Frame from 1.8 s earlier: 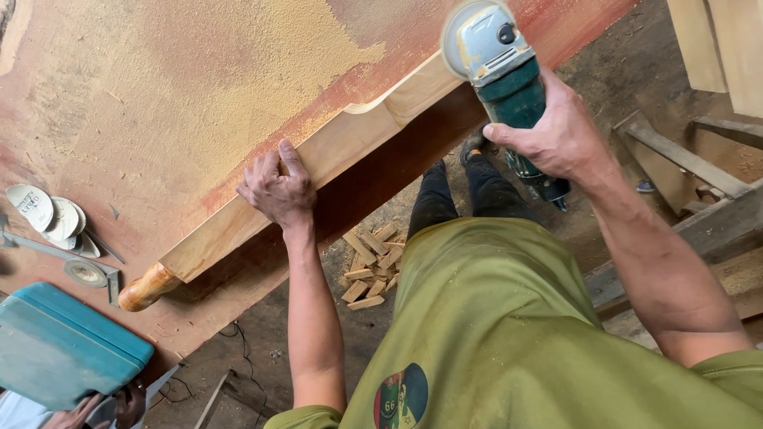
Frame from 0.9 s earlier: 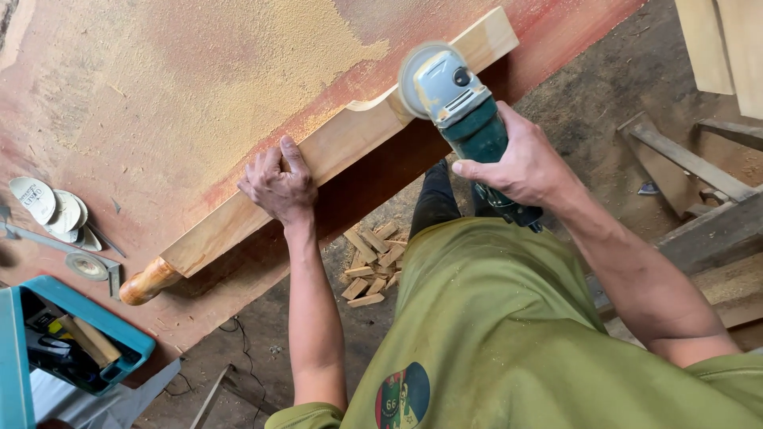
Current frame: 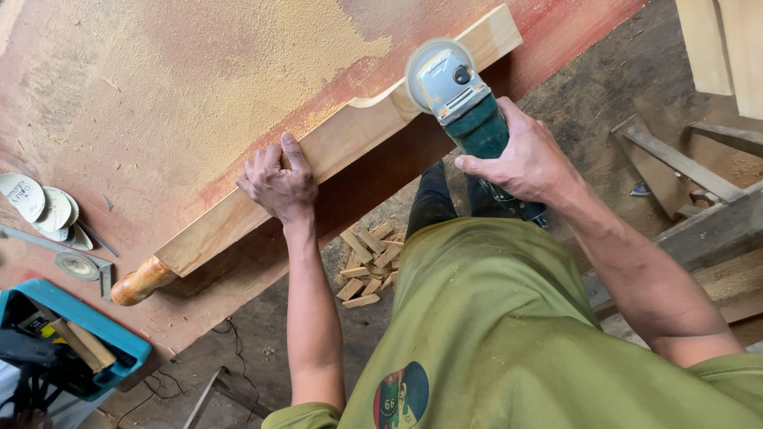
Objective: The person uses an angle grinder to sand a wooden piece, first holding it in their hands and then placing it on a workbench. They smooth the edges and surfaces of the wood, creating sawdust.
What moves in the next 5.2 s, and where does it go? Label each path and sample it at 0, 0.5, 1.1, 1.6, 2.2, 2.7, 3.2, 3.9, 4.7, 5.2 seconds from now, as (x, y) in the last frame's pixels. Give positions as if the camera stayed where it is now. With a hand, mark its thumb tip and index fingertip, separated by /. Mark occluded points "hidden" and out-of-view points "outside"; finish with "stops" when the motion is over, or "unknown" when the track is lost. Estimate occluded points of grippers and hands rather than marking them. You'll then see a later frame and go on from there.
teal angle grinder: (475, 123) (488, 116) (515, 104) (467, 120) (462, 114) (477, 110) (500, 94) (484, 125) (473, 137) (490, 133)
right hand: (457, 160)/(481, 122) (469, 154)/(495, 118) (492, 144)/(514, 102) (448, 158)/(469, 120) (448, 152)/(469, 114) (459, 145)/(484, 109) (480, 135)/(500, 97) (464, 164)/(489, 126) (459, 174)/(477, 136) (473, 166)/(495, 128)

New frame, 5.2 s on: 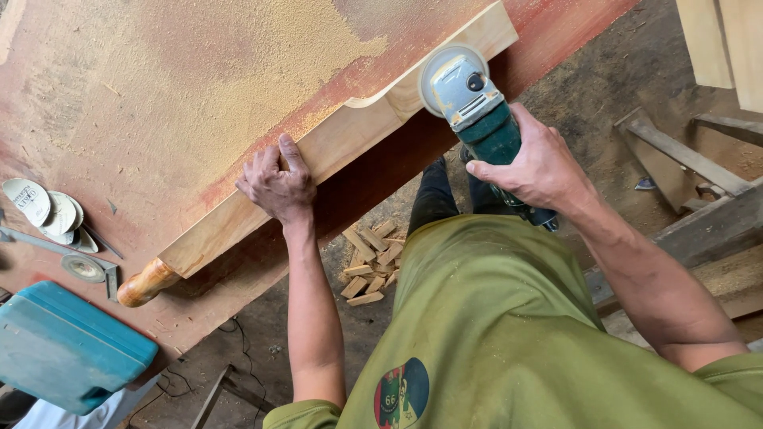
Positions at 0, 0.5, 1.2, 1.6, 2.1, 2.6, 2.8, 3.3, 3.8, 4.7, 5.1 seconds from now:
teal angle grinder: (486, 131) (512, 115) (556, 91) (565, 84) (493, 126) (521, 104) (532, 96) (525, 99) (461, 116) (472, 107) (489, 97)
right hand: (470, 165)/(492, 126) (488, 149)/(514, 113) (531, 126)/(552, 91) (532, 121)/(557, 88) (471, 161)/(496, 121) (486, 136)/(517, 102) (500, 128)/(530, 92) (494, 136)/(519, 97) (443, 155)/(465, 118) (456, 143)/(479, 105) (470, 134)/(496, 98)

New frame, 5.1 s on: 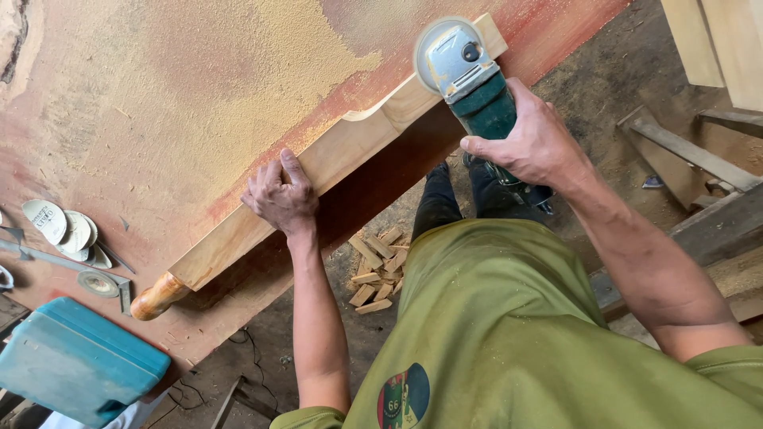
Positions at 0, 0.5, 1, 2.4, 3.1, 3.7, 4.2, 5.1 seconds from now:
teal angle grinder: (482, 104) (515, 85) (587, 100) (514, 193) (387, 201) (351, 219) (390, 188) (424, 172)
left hand: (285, 150)/(293, 169) (285, 151)/(292, 167) (304, 215)/(241, 181) (315, 230)/(281, 204) (331, 225)/(273, 218) (356, 218)/(364, 202) (400, 187)/(406, 184) (433, 172)/(433, 168)
right hand: (464, 141)/(489, 104) (493, 123)/(513, 79) (546, 133)/(574, 87) (481, 220)/(507, 183) (372, 230)/(392, 195) (345, 246)/(359, 216) (383, 213)/(395, 184) (413, 199)/(425, 164)

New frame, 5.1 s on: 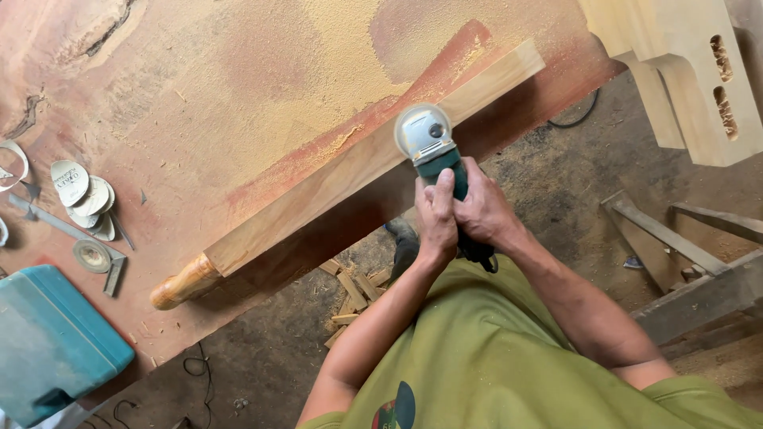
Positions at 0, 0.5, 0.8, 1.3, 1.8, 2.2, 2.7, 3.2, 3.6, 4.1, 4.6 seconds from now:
teal angle grinder: (441, 173) (435, 168) (424, 169) (389, 191) (358, 211) (342, 221) (319, 237) (307, 257) (336, 242) (367, 225) (396, 207)
left hand: (449, 171)/(448, 174) (443, 167)/(442, 171) (434, 168)/(434, 175) (394, 190)/(398, 189) (361, 210)/(368, 207) (345, 221)/(354, 218) (321, 236)/(333, 235) (305, 258)/(316, 248) (337, 245)/(345, 238) (373, 226)/(377, 222) (402, 207)/(405, 208)
right hand: (429, 192)/(442, 168) (427, 187)/(442, 167) (417, 188)/(431, 171) (381, 211)/(396, 193) (351, 230)/(366, 210) (334, 241)/(350, 220) (310, 256)/(328, 234) (301, 279)/(314, 252) (328, 265)/(342, 241) (358, 248)/(372, 226) (388, 228)/(402, 209)

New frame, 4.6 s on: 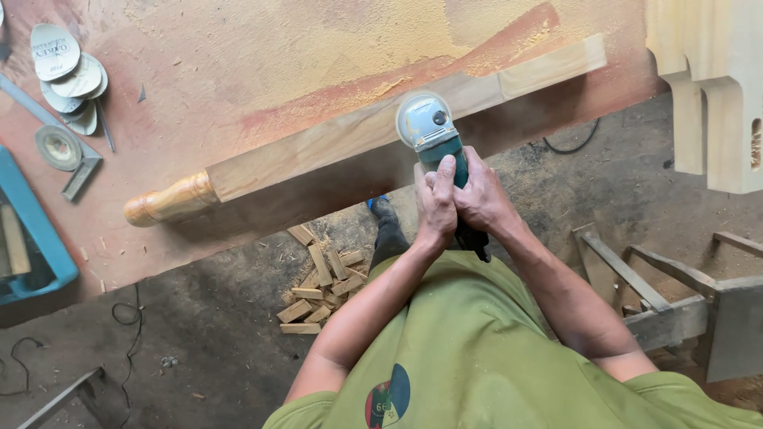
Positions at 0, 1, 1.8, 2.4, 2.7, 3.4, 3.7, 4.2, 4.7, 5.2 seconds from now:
teal angle grinder: (442, 158) (509, 141) (422, 165) (380, 181) (353, 189) (280, 212) (256, 222) (240, 231) (292, 216) (374, 204)
wooden furniture leg with turned foot: (368, 129) (368, 129) (368, 129) (368, 129) (368, 129) (368, 129) (368, 129) (368, 129) (368, 129) (381, 139)
left hand: (453, 158)/(447, 164) (520, 138)/(503, 149) (429, 164)/(424, 173) (382, 181)/(383, 186) (354, 190)/(359, 193) (277, 211)/(292, 211) (252, 223)/(269, 219) (229, 233)/(249, 229) (273, 209)/(294, 208) (225, 211)/(213, 185)
right hand: (431, 177)/(445, 164) (499, 152)/(511, 149) (413, 179)/(430, 172) (369, 195)/(387, 185) (343, 202)/(362, 192) (268, 228)/(291, 215) (242, 239)/(267, 222) (230, 248)/(255, 225) (277, 229)/(299, 217) (355, 216)/(377, 210)

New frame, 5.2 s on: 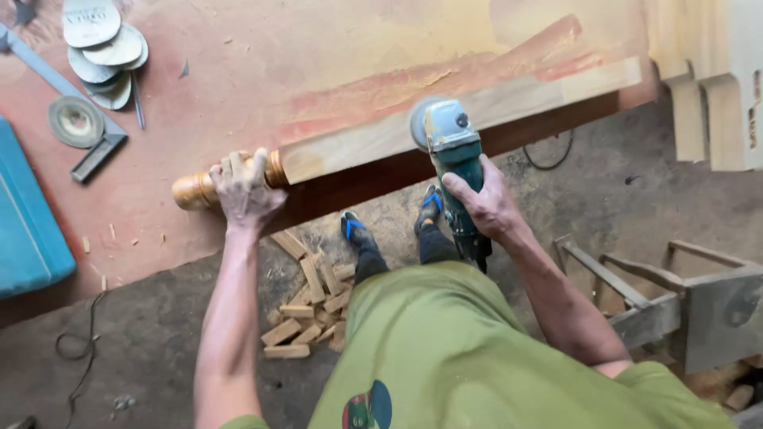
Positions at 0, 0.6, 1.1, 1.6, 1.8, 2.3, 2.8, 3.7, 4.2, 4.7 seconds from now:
teal angle grinder: (457, 164) (445, 157) (367, 171) (366, 168) (379, 163) (418, 147) (452, 136) (507, 117) (461, 136) (393, 166)
wooden furniture leg with turned foot: (417, 129) (460, 108) stops
left hand: (268, 189)/(261, 159) (324, 182)/(298, 140) (380, 177)/(381, 181) (381, 165)/(377, 173) (394, 160)/(389, 167) (434, 145)/(425, 151) (468, 136)/(456, 142) (523, 120)/(502, 130) (475, 141)/(461, 149) (403, 170)/(398, 175)
right hand: (439, 175)/(455, 173) (429, 171)/(445, 166) (356, 184)/(373, 172) (364, 183)/(371, 170) (377, 178)/(384, 165) (414, 163)/(422, 150) (448, 151)/(454, 141) (497, 129)/(505, 127) (452, 151)/(465, 147) (383, 182)/(399, 172)

